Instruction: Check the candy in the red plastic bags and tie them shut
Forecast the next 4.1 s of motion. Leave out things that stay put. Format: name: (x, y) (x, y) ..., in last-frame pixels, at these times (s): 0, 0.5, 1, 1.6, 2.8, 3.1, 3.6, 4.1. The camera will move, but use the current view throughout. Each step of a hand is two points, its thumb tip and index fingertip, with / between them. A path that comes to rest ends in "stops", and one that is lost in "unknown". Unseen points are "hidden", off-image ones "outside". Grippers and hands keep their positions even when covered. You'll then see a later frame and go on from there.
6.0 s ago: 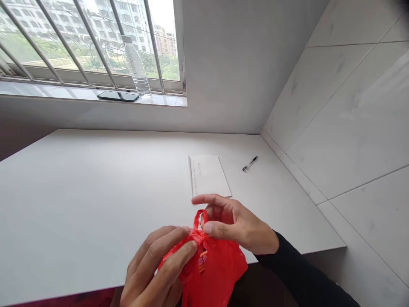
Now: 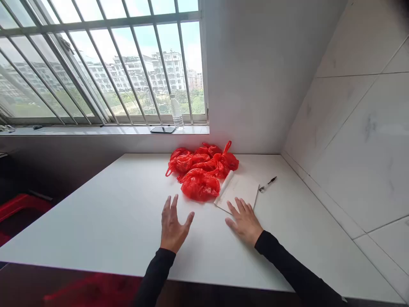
white notebook: (238, 193) (219, 232) stops
red plastic bag of candy: (200, 185) (200, 185) (203, 174) (230, 175) (227, 214) (228, 215) (225, 218) (225, 221)
pile of red plastic bags: (204, 160) (204, 160) (211, 154) (224, 156) stops
left hand: (191, 211)/(176, 195) (176, 164)/(167, 157) (193, 156)/(189, 155) (215, 187)/(215, 180) (211, 216)/(211, 217) (212, 219)/(208, 202) (207, 214)/(201, 200) (202, 227)/(201, 219)
right hand: (227, 218)/(228, 203) (213, 224)/(210, 206) (215, 173)/(214, 166) (245, 174)/(240, 171) (256, 204)/(253, 202) (255, 209)/(254, 196) (261, 207)/(261, 199) (260, 232)/(255, 221)

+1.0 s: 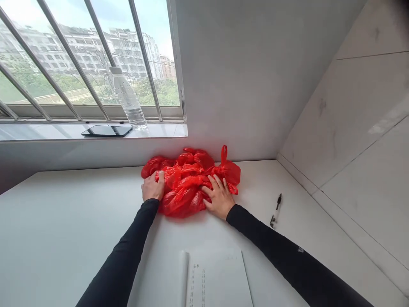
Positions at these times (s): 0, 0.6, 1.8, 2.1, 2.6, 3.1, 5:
red plastic bag of candy: (183, 198) (224, 200) (231, 295) (235, 305) outside outside outside
pile of red plastic bags: (194, 172) (214, 175) stops
left hand: (165, 175)/(160, 173) (206, 252)/(205, 231) outside outside outside unknown
right hand: (202, 202)/(200, 190) (251, 208)/(242, 202) outside/(292, 301) outside/(299, 294) outside unknown

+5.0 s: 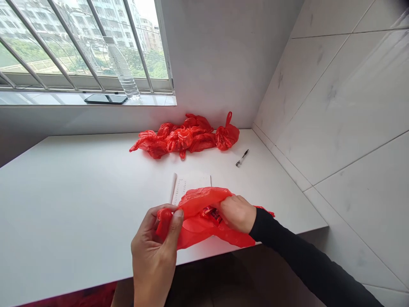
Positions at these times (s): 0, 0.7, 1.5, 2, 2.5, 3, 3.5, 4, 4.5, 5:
red plastic bag of candy: (204, 218) (209, 217) (205, 216) (203, 216) (200, 229) (204, 226) (206, 239) (196, 233) (196, 236) (200, 239)
left hand: (181, 213)/(176, 214) (181, 213)/(176, 228) (165, 223)/(153, 217) (168, 213)/(160, 204) (198, 227)/(171, 185) (151, 188)/(160, 210) (219, 204)/(218, 226) (185, 184)/(197, 184) (183, 184)/(196, 188) (206, 226)/(199, 234)
right hand: (224, 211)/(216, 211) (233, 206)/(237, 215) (263, 223)/(257, 209) (258, 191)/(251, 169) (209, 229)/(190, 227) (220, 194)/(218, 185) (211, 213)/(198, 165) (210, 225)/(206, 223) (198, 230)/(211, 226) (200, 237)/(194, 203)

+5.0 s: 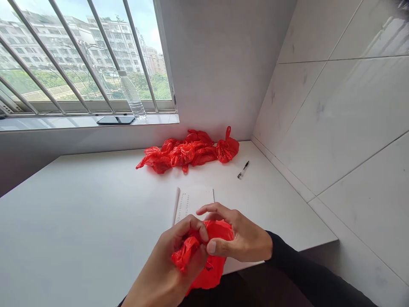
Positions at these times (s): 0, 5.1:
right hand: (206, 253)/(199, 217) (232, 215)/(228, 217)

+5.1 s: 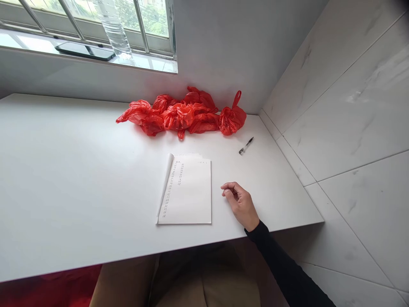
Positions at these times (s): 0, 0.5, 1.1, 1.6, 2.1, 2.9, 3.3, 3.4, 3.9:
red plastic bag of candy: (144, 118) (144, 118) (144, 118) (130, 132) (131, 211) (178, 197) (188, 199) (189, 199) (202, 201)
right hand: (226, 190)/(222, 191) (225, 191)/(221, 190) (223, 189)/(218, 192) (223, 189)/(218, 192) (220, 194)/(213, 195) (208, 196)/(202, 197) (233, 184)/(230, 187) (237, 181)/(232, 184) (231, 198)/(233, 171)

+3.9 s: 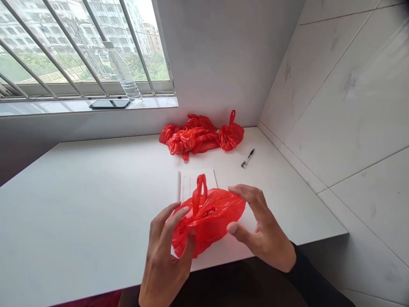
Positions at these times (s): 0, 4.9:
red plastic bag of candy: (206, 220) (188, 239)
right hand: (229, 215)/(229, 189) (253, 203)/(249, 197)

